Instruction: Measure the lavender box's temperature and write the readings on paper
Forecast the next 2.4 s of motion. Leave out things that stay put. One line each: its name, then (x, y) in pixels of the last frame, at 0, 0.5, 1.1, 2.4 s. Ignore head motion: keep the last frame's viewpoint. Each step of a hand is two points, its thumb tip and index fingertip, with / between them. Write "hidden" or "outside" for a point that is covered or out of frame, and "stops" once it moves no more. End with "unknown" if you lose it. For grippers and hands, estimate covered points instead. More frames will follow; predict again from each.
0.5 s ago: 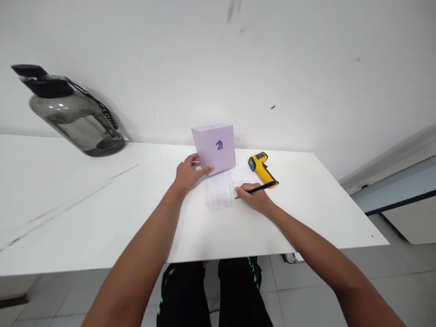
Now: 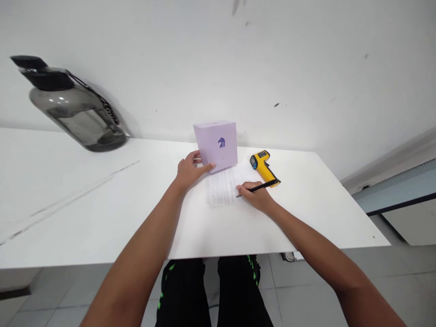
black pen: (258, 188) (260, 186) (260, 187) (242, 199)
right hand: (237, 187)/(243, 197) (238, 185)/(243, 196) (239, 185)/(247, 196) (237, 191)/(232, 185)

